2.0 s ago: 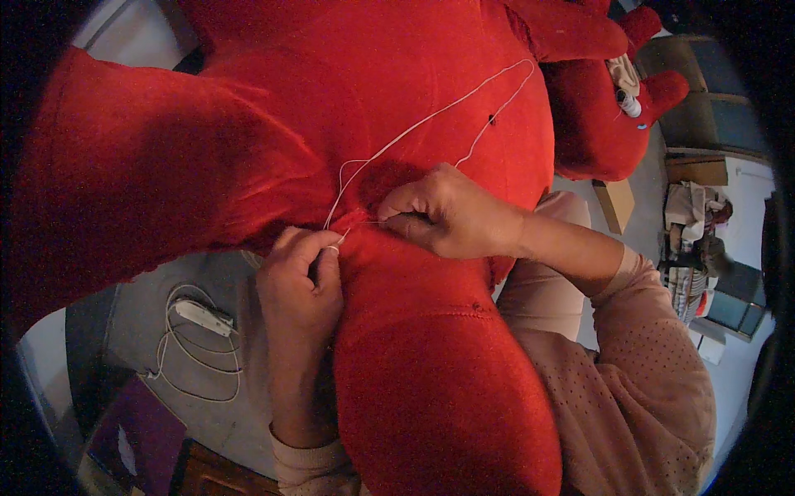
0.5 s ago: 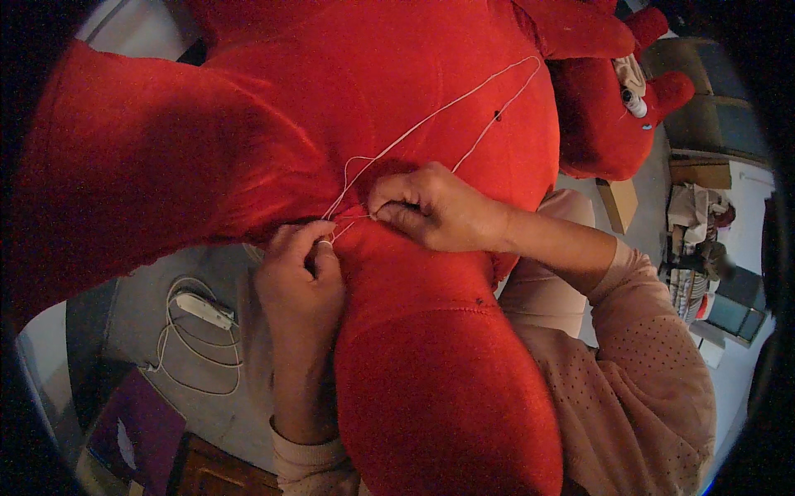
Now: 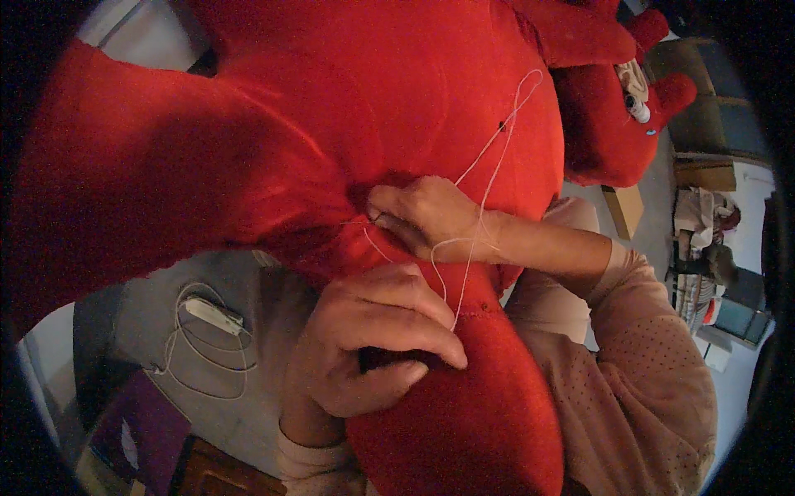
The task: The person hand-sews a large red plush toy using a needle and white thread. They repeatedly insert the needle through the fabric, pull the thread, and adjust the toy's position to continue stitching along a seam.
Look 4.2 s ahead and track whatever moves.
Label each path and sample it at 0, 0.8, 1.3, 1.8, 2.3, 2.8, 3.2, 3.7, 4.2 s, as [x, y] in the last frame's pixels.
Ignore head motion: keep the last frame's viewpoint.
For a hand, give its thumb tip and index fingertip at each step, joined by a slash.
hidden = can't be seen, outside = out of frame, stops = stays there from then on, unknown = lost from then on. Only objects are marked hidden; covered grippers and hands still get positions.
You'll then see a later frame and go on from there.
large red hand-shaped plush toy: [400, 146] [404, 141] [397, 135] [404, 126] [420, 107] stops
sewing needle: [363, 222] [366, 221] [335, 229] [582, 30] [724, 157] [462, 84] [360, 190] [376, 150] hidden
white thread: [484, 205] [463, 205] [460, 186] [464, 198] [536, 237] [298, 332] [432, 300] [425, 252] [428, 288]
left hand: [426, 371]/[453, 355] [350, 233]/[347, 223] [315, 235]/[315, 229] [328, 219]/[344, 216] [268, 218]/[272, 219] [87, 398]/[38, 352] [425, 273]/[436, 256] [379, 233]/[366, 214] unknown
right hand: [383, 222]/[385, 215] [382, 224]/[384, 217] [349, 227]/[341, 222] [632, 46]/[554, 11] [734, 190]/[705, 157] [475, 153]/[382, 172] [446, 242]/[306, 217] [452, 209]/[355, 172] [457, 230]/[444, 228]

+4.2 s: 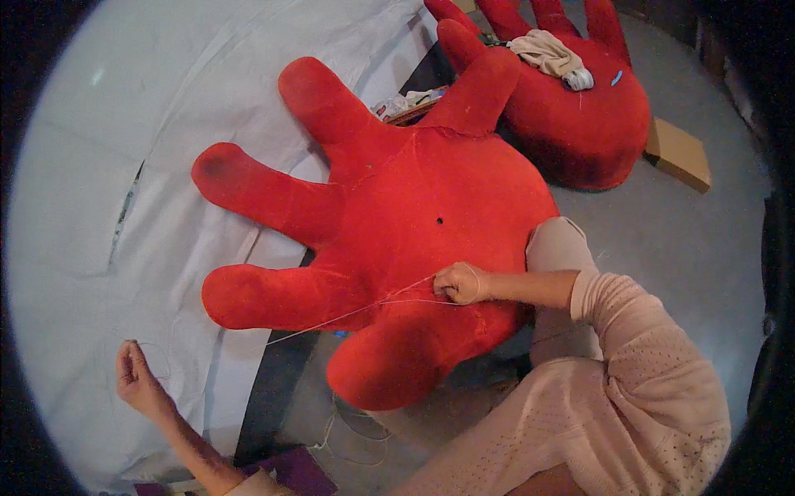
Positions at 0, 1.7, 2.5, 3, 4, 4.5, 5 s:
large red hand-shaped plush toy: [404, 229] [404, 229] [404, 229] [396, 246] [392, 259] stops
sewing needle: [132, 341] [672, 75] [648, 66] [425, 235] [399, 296] stops
white thread: [360, 310] [407, 199] [425, 185] [376, 216] [364, 227] [363, 227] [371, 224]
left hand: [130, 347]/[125, 340] [235, 305]/[238, 312] [307, 260]/[307, 259] [381, 307]/[378, 303] [374, 311]/[375, 309] stops
right hand: [445, 291]/[438, 293] [675, 68]/[676, 69] [644, 71]/[644, 76] [429, 237]/[429, 236] [406, 296]/[401, 293] [407, 293]/[406, 292] [407, 293]/[409, 293]

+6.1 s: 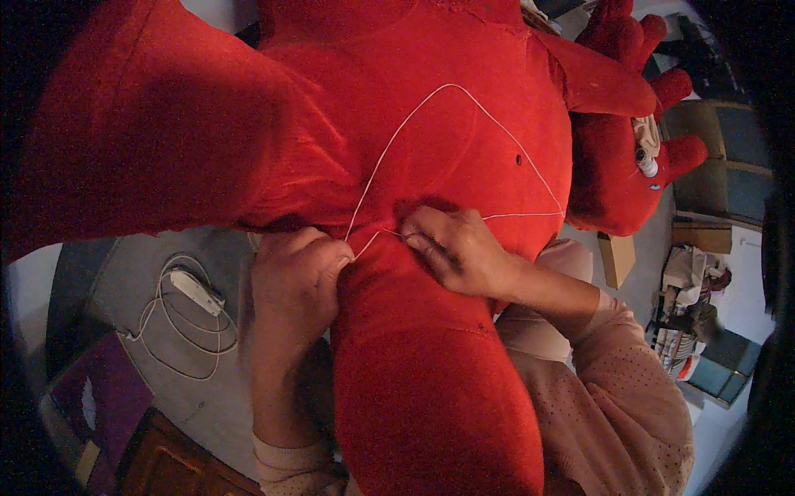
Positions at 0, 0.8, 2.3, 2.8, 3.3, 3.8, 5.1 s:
sewing needle: [394, 232] [387, 227] [405, 229] [400, 230] [395, 227] [383, 225] [360, 238]
white thread: [450, 87] [461, 146] [449, 161] [446, 162] [444, 163] [441, 167] [376, 266]
left hand: [343, 255]/[340, 253] [352, 297]/[351, 287] [374, 331]/[374, 320] [369, 332]/[372, 320] [370, 333]/[370, 321] [370, 334]/[370, 322] [322, 301]/[329, 275]
right hand: [410, 240]/[410, 234] [403, 235]/[401, 223] [426, 228]/[425, 225] [427, 227]/[428, 227] [420, 228]/[422, 225] [411, 223]/[407, 220] [371, 234]/[370, 230]

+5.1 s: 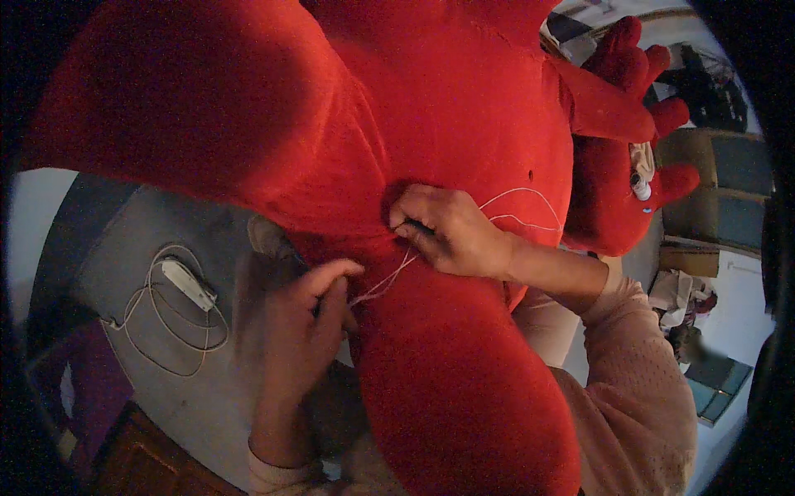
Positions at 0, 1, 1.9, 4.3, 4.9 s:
large red hand-shaped plush toy: [422, 161] [430, 157] [433, 158] [446, 157] [446, 157]
sewing needle: [393, 231] [415, 219] [427, 216] [506, 165] [424, 226]
white thread: [410, 258] [422, 245] [427, 245] [433, 237] [412, 255]
left hand: [353, 291]/[363, 263] [367, 273]/[385, 242] [367, 271]/[382, 241] [291, 273]/[269, 282] [336, 336]/[315, 332]
right hand: [403, 228]/[405, 223] [433, 177]/[429, 178] [438, 196]/[436, 208] [540, 177]/[532, 173] [435, 228]/[437, 228]

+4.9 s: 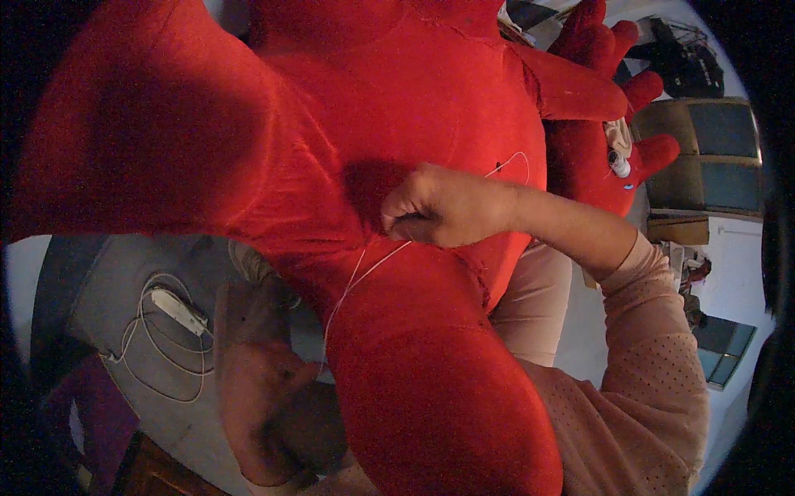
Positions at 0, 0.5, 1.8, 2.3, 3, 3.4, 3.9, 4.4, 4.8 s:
sewing needle: [386, 233] [375, 239] [371, 239] [374, 239] [375, 239] [381, 239] [374, 239] [378, 237] [368, 241]
left hand: [316, 348]/[296, 346] [315, 376]/[299, 376] [312, 379]/[300, 365] [311, 388]/[301, 377] [311, 380]/[300, 369] [309, 369]/[298, 361] [311, 383]/[299, 380] [311, 379]/[299, 376] [305, 355]/[299, 342]
right hand: [398, 235]/[400, 234] [388, 239]/[391, 240] [402, 234]/[395, 232] [391, 234]/[392, 233] [393, 236]/[395, 235] [400, 237]/[404, 236] [392, 236]/[397, 235] [395, 236]/[399, 235] [377, 237]/[384, 234]

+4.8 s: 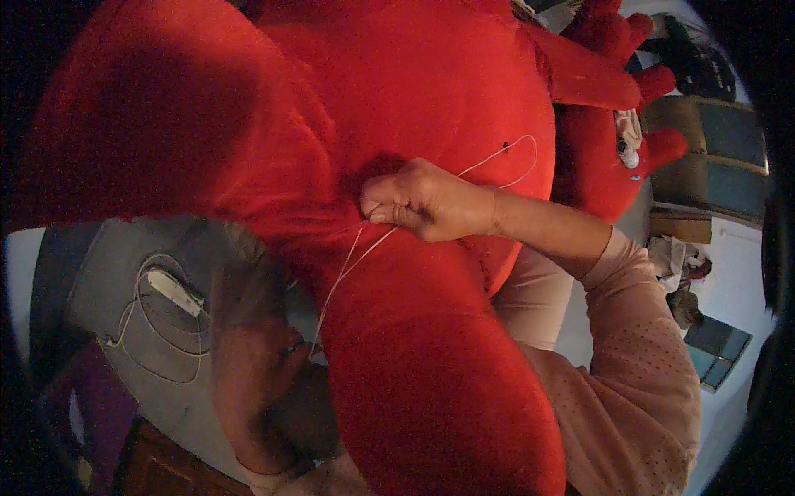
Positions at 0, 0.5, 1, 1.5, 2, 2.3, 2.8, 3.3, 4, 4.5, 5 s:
large red hand-shaped plush toy: [400, 143] [388, 136] [405, 121] [397, 124] [392, 136] stops
sewing needle: [364, 222] [357, 227] [352, 218] [324, 212] [283, 82] hidden [748, 170] [441, 84] [311, 212] [303, 215] [252, 246]
white thread: [369, 250] [477, 167] [486, 164] [473, 171] [411, 302] [450, 117] [453, 164] [330, 135] [341, 133] [337, 136] [315, 145]
left hand: [296, 341]/[290, 328] [338, 231]/[324, 221] [337, 228]/[332, 232] [311, 241]/[309, 238] [308, 215]/[322, 184] [282, 206]/[300, 207] [160, 280]/[159, 281] [132, 277]/[136, 279] [121, 288]/[126, 287] [127, 294]/[131, 289] [164, 278]/[163, 278]
right hand: [373, 218]/[381, 215] [376, 225]/[374, 217] [374, 222]/[362, 210] [354, 231]/[336, 221] [393, 139]/[382, 148] unknown

